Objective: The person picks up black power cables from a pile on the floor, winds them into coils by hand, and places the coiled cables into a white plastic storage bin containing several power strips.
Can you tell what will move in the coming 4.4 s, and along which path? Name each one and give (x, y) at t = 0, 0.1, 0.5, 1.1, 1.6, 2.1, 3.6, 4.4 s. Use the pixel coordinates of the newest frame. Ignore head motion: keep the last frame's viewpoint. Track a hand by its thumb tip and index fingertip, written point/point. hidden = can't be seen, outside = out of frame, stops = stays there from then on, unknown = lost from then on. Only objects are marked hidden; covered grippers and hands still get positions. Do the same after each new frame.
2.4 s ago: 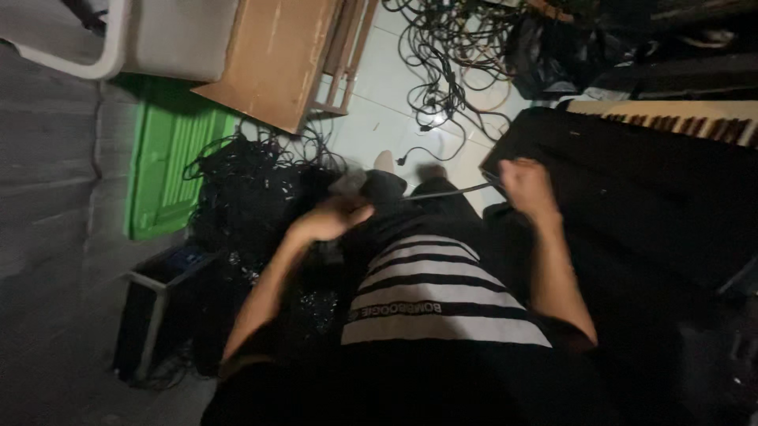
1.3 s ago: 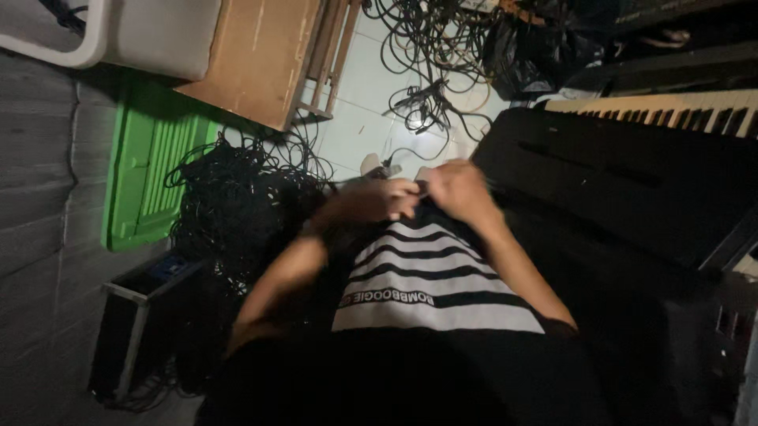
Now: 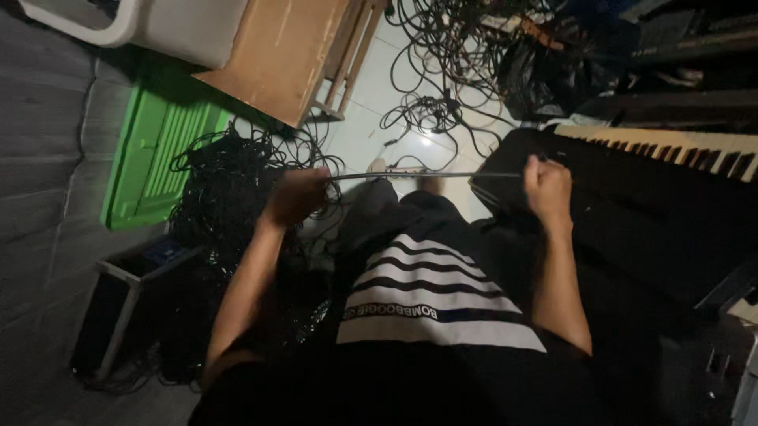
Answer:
white power strip with long black cord: (405, 174) (407, 170) (403, 156) (394, 160) (403, 171) (403, 164) (428, 170) (399, 151)
left hand: (352, 187)/(343, 173) (360, 184)/(352, 165) (326, 175)/(322, 173) (312, 170)/(321, 162) (374, 195)/(378, 188) (402, 204)/(398, 199) (408, 181)/(402, 183) (408, 185)/(401, 183)
right hand: (517, 151)/(522, 173) (507, 156)/(513, 176) (538, 138)/(538, 158) (519, 152)/(525, 174) (474, 164)/(478, 178) (462, 173)/(469, 181) (520, 156)/(534, 141) (464, 171)/(477, 159)

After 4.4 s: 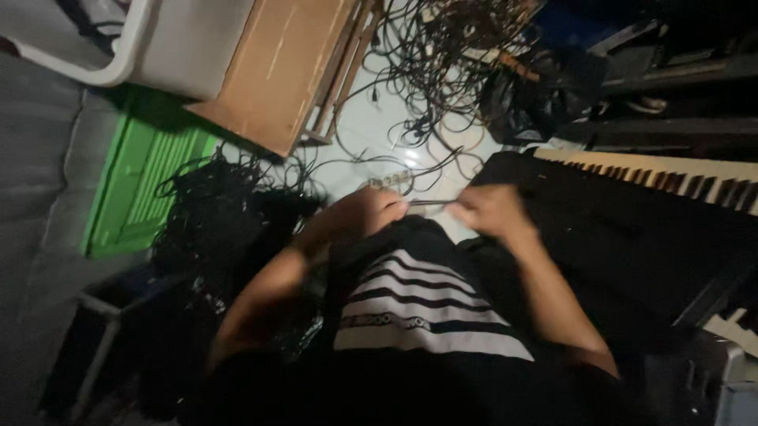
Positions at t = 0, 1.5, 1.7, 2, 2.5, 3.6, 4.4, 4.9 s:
white power strip with long black cord: (393, 182) (363, 173) (359, 175) (358, 181) (435, 191) (408, 191) (430, 163) (397, 99)
left hand: (402, 214)/(395, 213) (392, 211)/(382, 213) (415, 198)/(407, 199) (411, 205)/(402, 208) (417, 197)/(422, 198) (411, 204)/(414, 179) (416, 198)/(412, 157) (367, 119)/(371, 87)
right hand: (455, 202)/(466, 191) (563, 161)/(559, 167) (517, 186)/(553, 149) (532, 172)/(533, 176) (494, 185)/(511, 191) (462, 191)/(472, 213) (535, 158)/(522, 175) (425, 187)/(422, 201)

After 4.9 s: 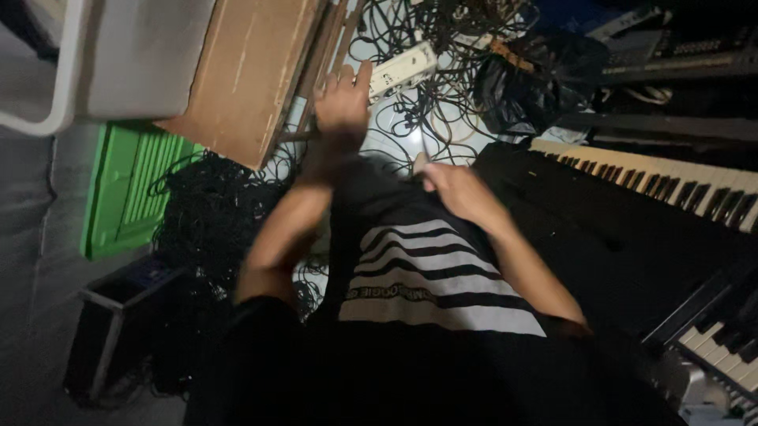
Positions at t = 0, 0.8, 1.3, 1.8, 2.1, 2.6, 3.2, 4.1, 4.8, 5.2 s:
white power strip with long black cord: (396, 71) (440, 55) (418, 64) (473, 132) (487, 129) (455, 89) (436, 56) (457, 63) (433, 55) (472, 86)
left hand: (365, 96)/(367, 60) (424, 94)/(408, 40) (390, 94)/(389, 50) (442, 181)/(448, 127) (470, 187)/(457, 125) (423, 130)/(430, 68) (400, 96)/(404, 61) (422, 103)/(409, 64) (398, 92)/(406, 45) (435, 117)/(444, 76)
right hand: (433, 165)/(430, 180) (437, 143)/(433, 150) (506, 139)/(526, 125) (582, 87)/(535, 98) (528, 79)/(508, 81) (455, 177)/(474, 155) (436, 133)/(437, 152) (431, 119)/(423, 137) (485, 138)/(487, 153) (469, 106)/(457, 128)

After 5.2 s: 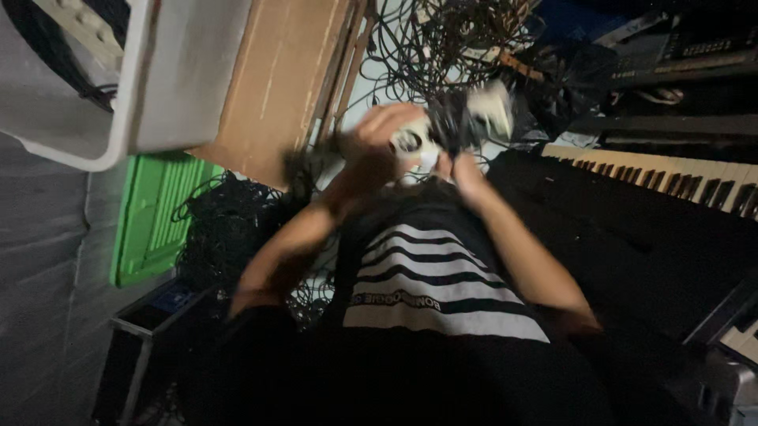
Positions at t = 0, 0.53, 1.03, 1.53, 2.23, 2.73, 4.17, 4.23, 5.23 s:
white power strip with long black cord: (450, 123) (466, 181) (465, 217) (443, 133) (403, 144) (330, 122) (337, 191) (360, 194) (306, 157)
left hand: (417, 154)/(419, 117) (435, 191)/(452, 154) (433, 223)/(450, 186) (411, 129)/(425, 116) (370, 135)/(373, 128) (297, 154)/(289, 132) (306, 217)/(301, 194) (328, 219)/(329, 196) (293, 191)/(269, 168)
right hand: (452, 141)/(443, 161) (491, 129)/(485, 127) (502, 169)/(506, 184) (477, 222)/(476, 251) (459, 173)/(463, 188) (390, 183)/(404, 211) (336, 166)/(370, 164) (327, 152)/(359, 146) (361, 204)/(355, 201)

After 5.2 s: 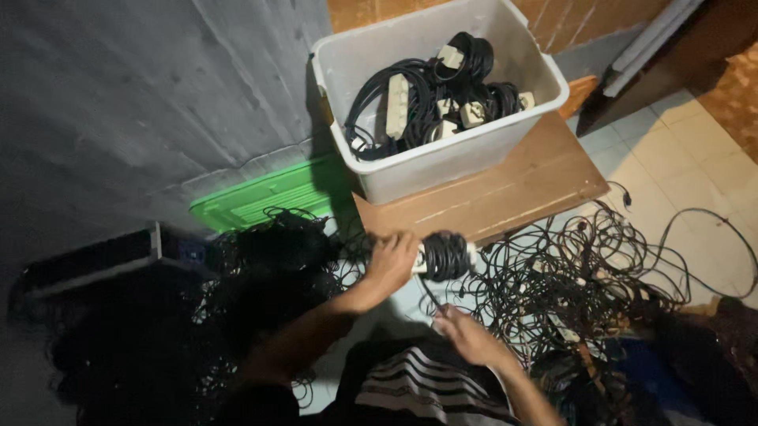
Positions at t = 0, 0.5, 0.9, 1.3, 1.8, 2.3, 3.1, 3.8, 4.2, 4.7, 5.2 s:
white power strip with long black cord: (443, 257) (464, 253) (473, 314) (460, 246) (475, 261) (450, 313) (477, 277) (481, 255) (454, 286) (465, 228) (496, 273)
left hand: (414, 269)/(418, 242) (440, 275)/(435, 241) (438, 320)/(444, 293) (438, 268)/(435, 239) (449, 291)/(445, 256) (417, 323)/(431, 301) (442, 308)/(431, 258) (453, 278)/(449, 242) (426, 282)/(438, 267) (446, 247)/(447, 216) (465, 293)/(460, 243)
right hand: (447, 321)/(440, 313) (456, 292)/(443, 309) (495, 281)/(496, 291) (463, 304)/(462, 317) (455, 300)/(445, 306) (467, 302)/(484, 299) (461, 304)/(465, 296) (475, 276)/(467, 289) (514, 260)/(526, 276) (483, 292)/(487, 307) (469, 283)/(473, 271)

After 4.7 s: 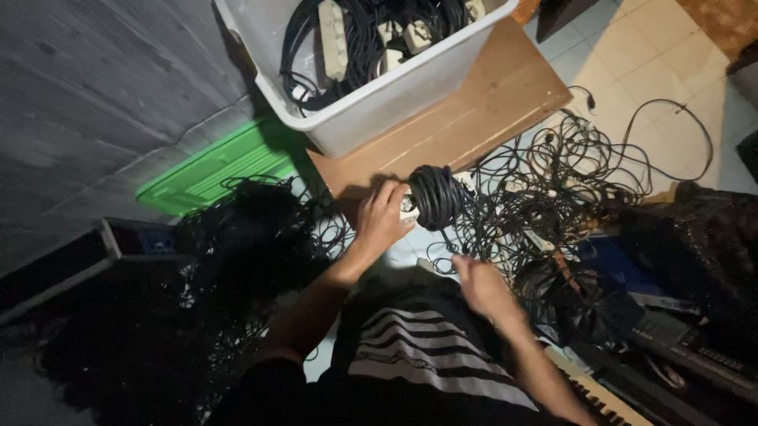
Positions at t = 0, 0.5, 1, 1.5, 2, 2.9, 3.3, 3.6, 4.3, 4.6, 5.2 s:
white power strip with long black cord: (434, 198) (469, 239) (456, 295) (442, 203) (467, 254) (431, 210) (468, 277) (441, 220) (451, 250) (464, 256) (424, 175)
left hand: (416, 220)/(412, 189) (439, 265)/(428, 216) (425, 308)/(433, 275) (418, 236)/(416, 201) (433, 259)/(441, 233) (413, 238)/(407, 210) (434, 297)/(438, 263) (427, 250)/(417, 221) (429, 282)/(434, 269) (434, 298)/(439, 244) (411, 206)/(396, 177)
right hand: (459, 259)/(466, 272) (445, 251)/(449, 238) (454, 249)/(478, 265) (440, 288)/(444, 301) (441, 252)/(433, 267) (456, 279)/(461, 283) (448, 275)/(449, 263) (462, 276)/(469, 277) (461, 263)/(456, 258) (479, 248)/(466, 245) (437, 284)/(454, 278)

